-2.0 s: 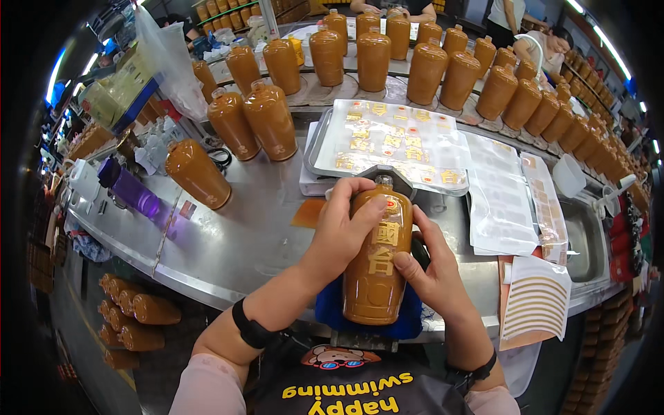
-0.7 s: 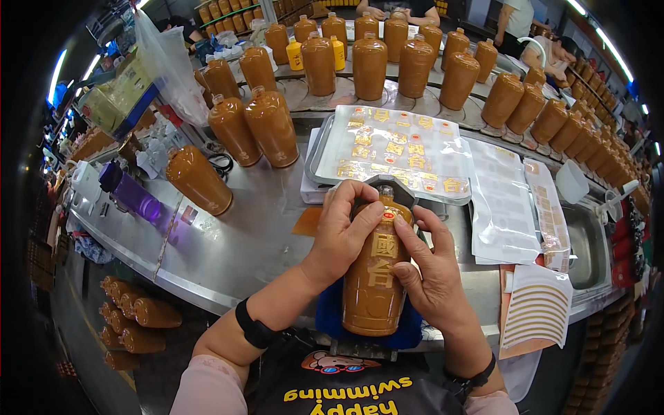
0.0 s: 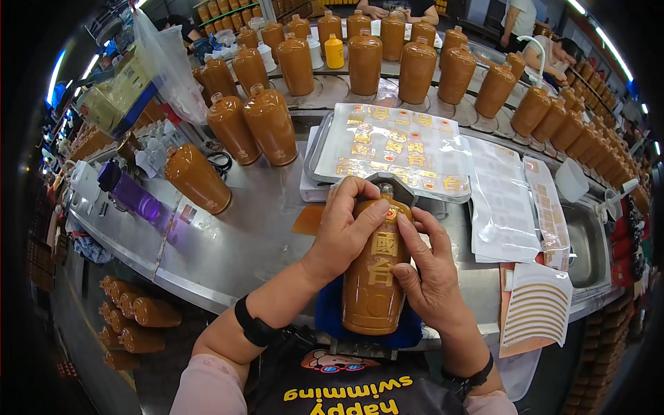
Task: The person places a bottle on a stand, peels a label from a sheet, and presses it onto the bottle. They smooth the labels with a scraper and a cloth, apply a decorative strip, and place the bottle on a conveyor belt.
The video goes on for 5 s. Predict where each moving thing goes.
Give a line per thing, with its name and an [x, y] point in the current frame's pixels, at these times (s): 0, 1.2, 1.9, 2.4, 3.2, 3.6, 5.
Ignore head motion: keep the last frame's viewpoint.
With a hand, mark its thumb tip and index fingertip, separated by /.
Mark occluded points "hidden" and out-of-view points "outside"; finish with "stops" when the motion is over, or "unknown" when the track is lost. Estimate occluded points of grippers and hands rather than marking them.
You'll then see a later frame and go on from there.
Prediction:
green plastic scraper: hidden [406, 174] [425, 215] [424, 234] [414, 239] [381, 263] [400, 260]
left hand: [379, 205]/[375, 197] [389, 296]/[389, 256] [376, 274]/[381, 241] [358, 272]/[359, 249] [371, 274]/[378, 246] [331, 308]/[333, 272] [347, 293]/[360, 249]
right hand: [391, 267]/[400, 221] [400, 183]/[399, 162] [419, 198]/[421, 189] [418, 221]/[422, 209] [415, 222]/[418, 213] [379, 265]/[368, 249] [404, 244]/[400, 243]

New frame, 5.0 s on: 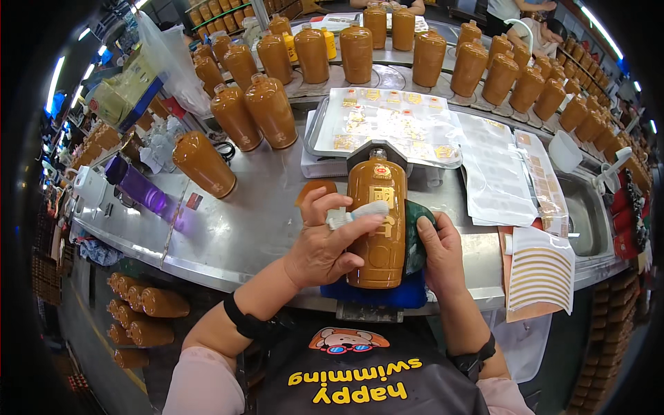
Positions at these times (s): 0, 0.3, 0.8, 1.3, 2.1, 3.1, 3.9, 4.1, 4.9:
green plastic scraper: [416, 234] [421, 231] [435, 250] hidden hidden hidden hidden hidden hidden
translucent white cover sheet: [495, 171] [495, 171] [495, 171] [495, 171] [505, 166] [587, 316] hidden hidden hidden
left hand: [370, 268]/[379, 224] [357, 259]/[361, 214] [381, 259]/[392, 217] [368, 294]/[377, 254] [332, 270]/[333, 233] [314, 245]/[317, 213] [320, 250]/[321, 224] [318, 252]/[319, 230] [320, 247]/[323, 231]
right hand: [420, 219]/[415, 218] [427, 215]/[423, 214] [433, 255]/[436, 231] [465, 216]/[480, 212] [532, 169]/[541, 171] [579, 354]/[576, 353] [549, 159]/[546, 148] [505, 134]/[509, 123] [503, 129]/[510, 127]

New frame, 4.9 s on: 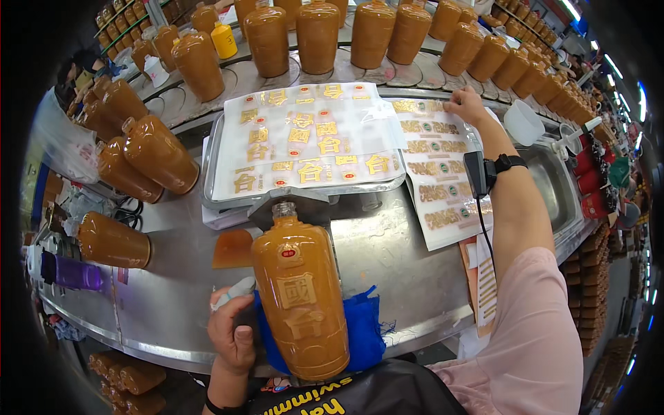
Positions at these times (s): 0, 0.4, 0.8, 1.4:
gold decorative label strip: [420, 106] [430, 103] [472, 120] outside
left hand: [247, 329]/[247, 297] [247, 328]/[248, 297] [246, 326]/[249, 298] [311, 388]/[311, 368]
right hand: [443, 107]/[451, 103] [460, 101]/[469, 105] [479, 117]/[485, 115] [387, 381]/[424, 366]

